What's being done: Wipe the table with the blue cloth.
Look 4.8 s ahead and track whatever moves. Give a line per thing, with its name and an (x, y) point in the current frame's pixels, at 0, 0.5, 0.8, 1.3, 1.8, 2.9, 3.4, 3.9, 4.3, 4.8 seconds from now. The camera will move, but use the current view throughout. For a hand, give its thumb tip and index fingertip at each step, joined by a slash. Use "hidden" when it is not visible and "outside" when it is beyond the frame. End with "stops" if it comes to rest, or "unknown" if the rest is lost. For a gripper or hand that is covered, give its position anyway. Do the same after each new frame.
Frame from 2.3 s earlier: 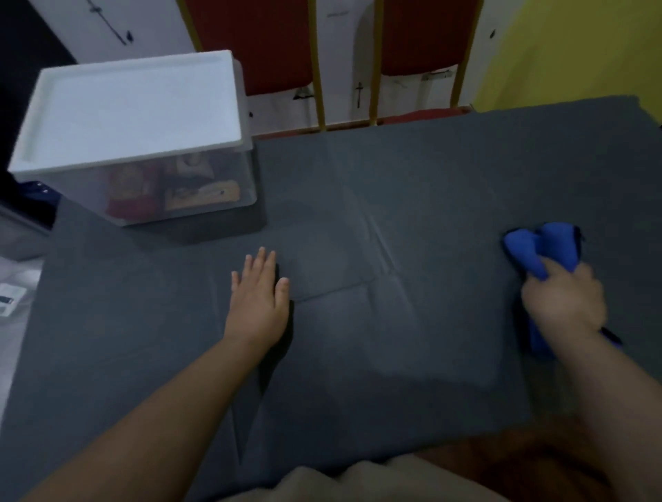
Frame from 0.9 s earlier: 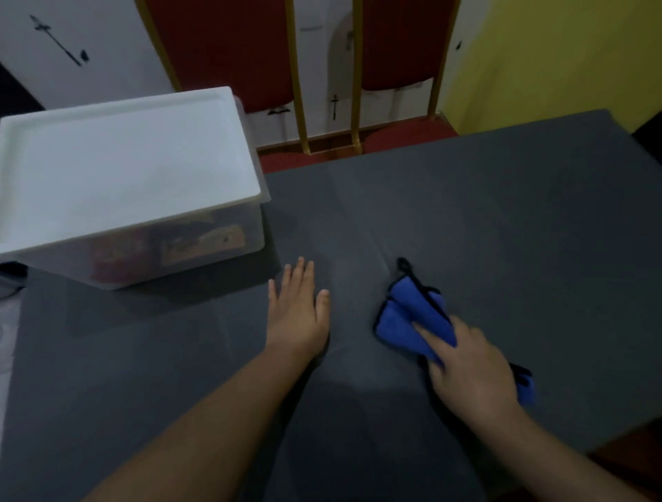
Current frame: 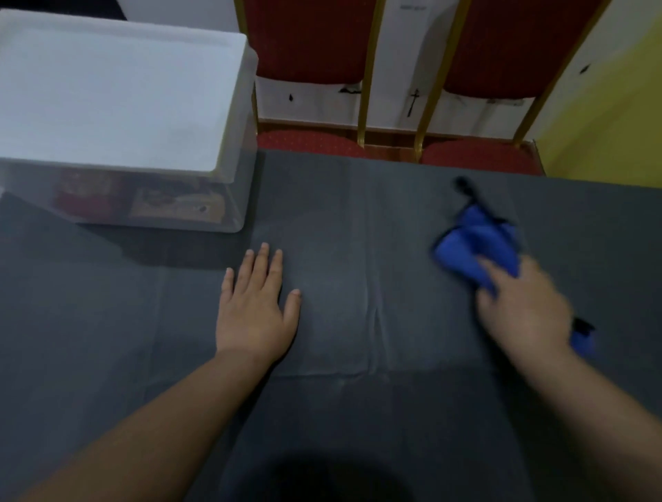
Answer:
blue cloth with black trim: (494, 267) (344, 195) (431, 263) (340, 254) (390, 289) (284, 300) (444, 325) (555, 331) (552, 333) (496, 340)
clear plastic storage box with white lid: (119, 126) (119, 126) (119, 126) (119, 126) (119, 126) (184, 134) (339, 140) (427, 168) (428, 172) (449, 187)
left hand: (293, 284)/(274, 242) (292, 289)/(264, 245) (289, 291)/(262, 246) (173, 265)/(139, 234) outside outside/(16, 125) (184, 113)/(211, 128) (365, 154)/(359, 167) (373, 157)/(357, 174) (231, 266)/(236, 245)
right hand: (486, 290)/(481, 264) (342, 205)/(338, 191) (430, 296)/(416, 268) (342, 270)/(336, 254) (384, 301)/(379, 290) (276, 327)/(277, 295) (436, 340)/(433, 309) (548, 350)/(538, 319) (545, 351)/(537, 319) (488, 353)/(480, 337)

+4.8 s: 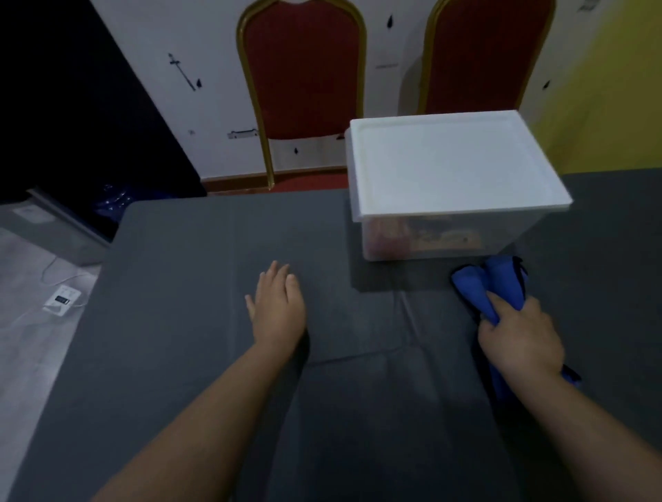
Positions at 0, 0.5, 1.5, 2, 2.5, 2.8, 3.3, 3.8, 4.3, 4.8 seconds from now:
blue cloth with black trim: (501, 305) (226, 315) (285, 250) (129, 241) (271, 211) (114, 310) (303, 294) (389, 363) outside (499, 418)
left hand: (286, 276)/(285, 263) (161, 302)/(158, 280) (143, 282)/(137, 265) (112, 308)/(93, 283) (90, 302)/(70, 273) (62, 308)/(45, 284) (198, 304)/(188, 268) (305, 308)/(303, 270) (429, 339)/(414, 300) (450, 332)/(436, 298)
right hand: (496, 316)/(489, 306) (223, 337)/(219, 306) (279, 265)/(281, 246) (134, 255)/(129, 242) (266, 220)/(273, 213) (119, 341)/(111, 324) (297, 306)/(300, 288) (384, 403)/(376, 365) outside (499, 483)/(489, 427)

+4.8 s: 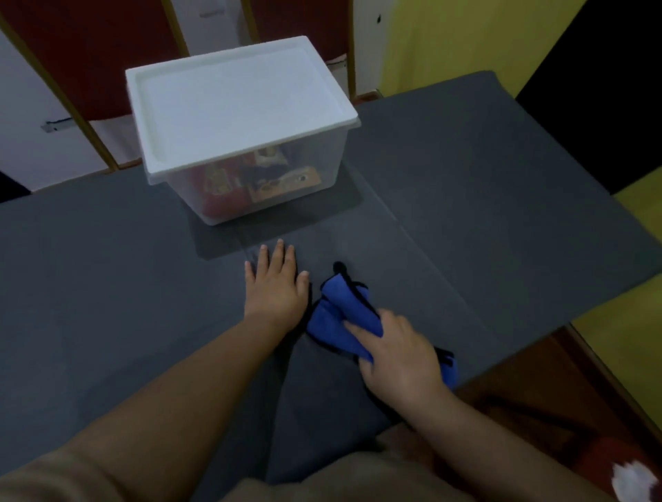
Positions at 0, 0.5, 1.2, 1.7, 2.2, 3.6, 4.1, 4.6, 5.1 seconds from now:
blue cloth with black trim: (357, 326) (573, 249) (509, 176) (536, 181) (420, 166) (492, 75) (450, 129) (410, 104) (437, 163)
left hand: (302, 268)/(287, 242) (402, 243)/(382, 213) (381, 220)/(355, 198) (388, 214)/(359, 193) (411, 191)/(375, 164) (420, 180)/(400, 174) (428, 167)/(403, 151) (382, 227)/(356, 212) (388, 212)/(356, 190)
right hand: (365, 378)/(350, 337) (570, 258)/(565, 239) (508, 186)/(501, 180) (543, 192)/(529, 180) (425, 176)/(414, 167) (493, 84)/(488, 82) (455, 138)/(436, 132) (412, 110)/(404, 106) (442, 171)/(422, 162)

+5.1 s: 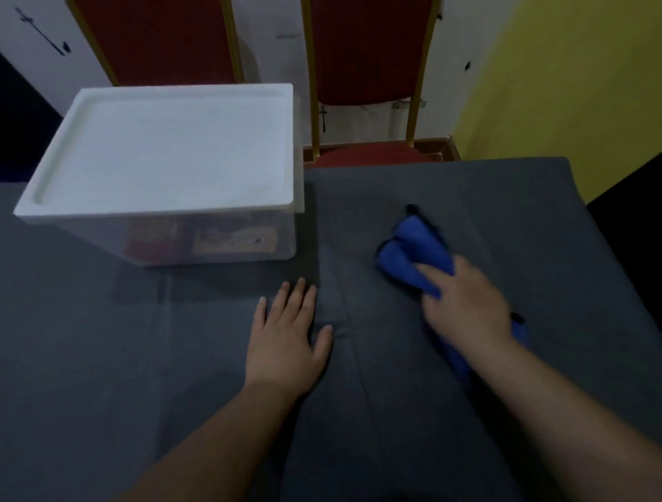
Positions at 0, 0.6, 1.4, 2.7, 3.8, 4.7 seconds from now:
blue cloth with black trim: (429, 271) (359, 317) (462, 468) (453, 403) outside (165, 461)
left hand: (328, 323)/(311, 276) (299, 335)/(286, 296) (379, 373)/(374, 326) (114, 442)/(109, 384) (113, 498)/(135, 428) (155, 478)/(151, 403)
right hand: (431, 286)/(412, 263) (364, 335)/(348, 308) outside/(461, 467) (452, 419)/(447, 404) (108, 499)/(145, 425) (164, 490)/(200, 428)

